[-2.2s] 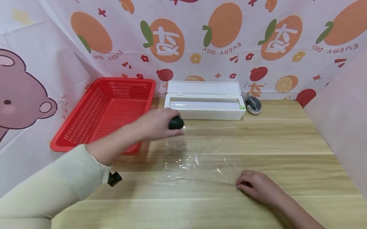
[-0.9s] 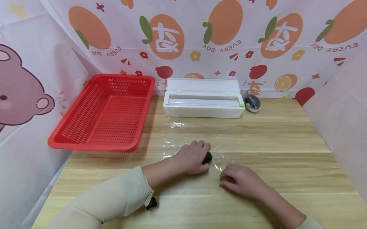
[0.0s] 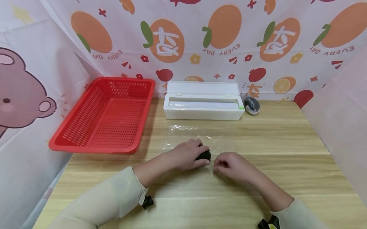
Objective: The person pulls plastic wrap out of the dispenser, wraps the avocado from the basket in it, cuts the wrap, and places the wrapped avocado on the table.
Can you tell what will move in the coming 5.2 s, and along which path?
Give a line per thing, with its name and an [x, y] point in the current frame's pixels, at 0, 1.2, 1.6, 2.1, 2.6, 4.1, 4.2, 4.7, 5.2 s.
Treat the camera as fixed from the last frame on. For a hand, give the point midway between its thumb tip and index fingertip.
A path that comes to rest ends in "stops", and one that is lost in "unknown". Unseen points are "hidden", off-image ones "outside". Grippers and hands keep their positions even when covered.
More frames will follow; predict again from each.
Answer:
dark green avocado: [204, 156] [199, 152] [197, 153] [195, 153] [195, 152] [199, 150] stops
clear plastic wrap sheet: [206, 143] [200, 140] [199, 141] [195, 141] [196, 141] [202, 139] stops
left hand: [200, 158] [197, 153] [188, 151] [173, 150] [173, 148] [189, 145] stops
right hand: [205, 170] [191, 151] [191, 150] [189, 148] [189, 147] [201, 144] [201, 143] stops

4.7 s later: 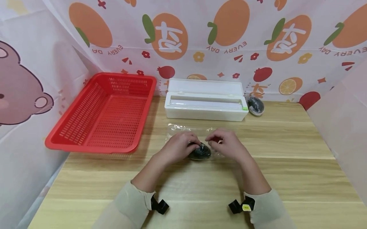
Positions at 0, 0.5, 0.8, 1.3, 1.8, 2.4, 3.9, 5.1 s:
dark green avocado: [200, 151] [200, 151] [198, 152] [196, 150] [198, 149] [198, 147] [198, 144] [198, 141]
left hand: [190, 147] [189, 147] [189, 146] [187, 140] [185, 143] [190, 144] [189, 138] [190, 140]
right hand: [198, 144] [200, 144] [193, 147] [189, 148] [189, 147] [190, 144] [189, 142] [192, 132]

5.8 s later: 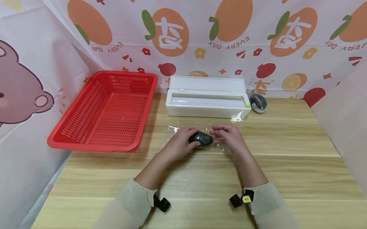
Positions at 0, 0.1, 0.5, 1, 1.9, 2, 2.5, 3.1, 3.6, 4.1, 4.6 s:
dark green avocado: [201, 139] [201, 139] [200, 138] [199, 139] [200, 136] [201, 135] [200, 134] [201, 132] [199, 130] stops
clear plastic wrap sheet: [205, 132] [205, 132] [202, 131] [202, 130] [203, 128] [204, 127] [203, 126] stops
right hand: [204, 129] [204, 130] [194, 136] [191, 136] [194, 131] [194, 131] [192, 135] [193, 130] [195, 121] [200, 121] [193, 128]

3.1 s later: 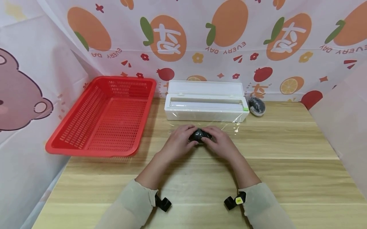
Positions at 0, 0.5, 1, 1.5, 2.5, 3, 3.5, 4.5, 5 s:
dark green avocado: [200, 135] [198, 134] [199, 133] [197, 132] [198, 132] [201, 130] [200, 128] stops
left hand: [188, 136] [188, 134] [187, 132] [186, 128] [188, 129] [190, 129] [189, 126] stops
right hand: [192, 134] [193, 125] [199, 125] [191, 131] [192, 130] [201, 124] [198, 121] [194, 126] [194, 125]

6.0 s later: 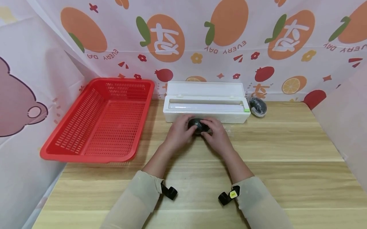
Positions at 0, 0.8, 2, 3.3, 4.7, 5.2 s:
clear plastic wrap sheet: [200, 125] [199, 125] [204, 126] [212, 127] stops
right hand: [191, 127] [193, 127] [201, 125] [230, 109] stops

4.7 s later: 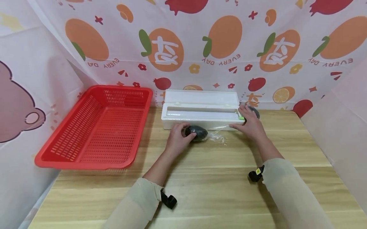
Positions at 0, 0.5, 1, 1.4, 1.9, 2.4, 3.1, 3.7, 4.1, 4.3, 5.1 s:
dark green avocado: [197, 133] [202, 134] [211, 133] stops
clear plastic wrap sheet: [209, 134] [209, 134] [200, 131] stops
left hand: [183, 129] [185, 127] [227, 117] [234, 118] [233, 118] [231, 119] [226, 119] [216, 118] [207, 118] [202, 119] [196, 119]

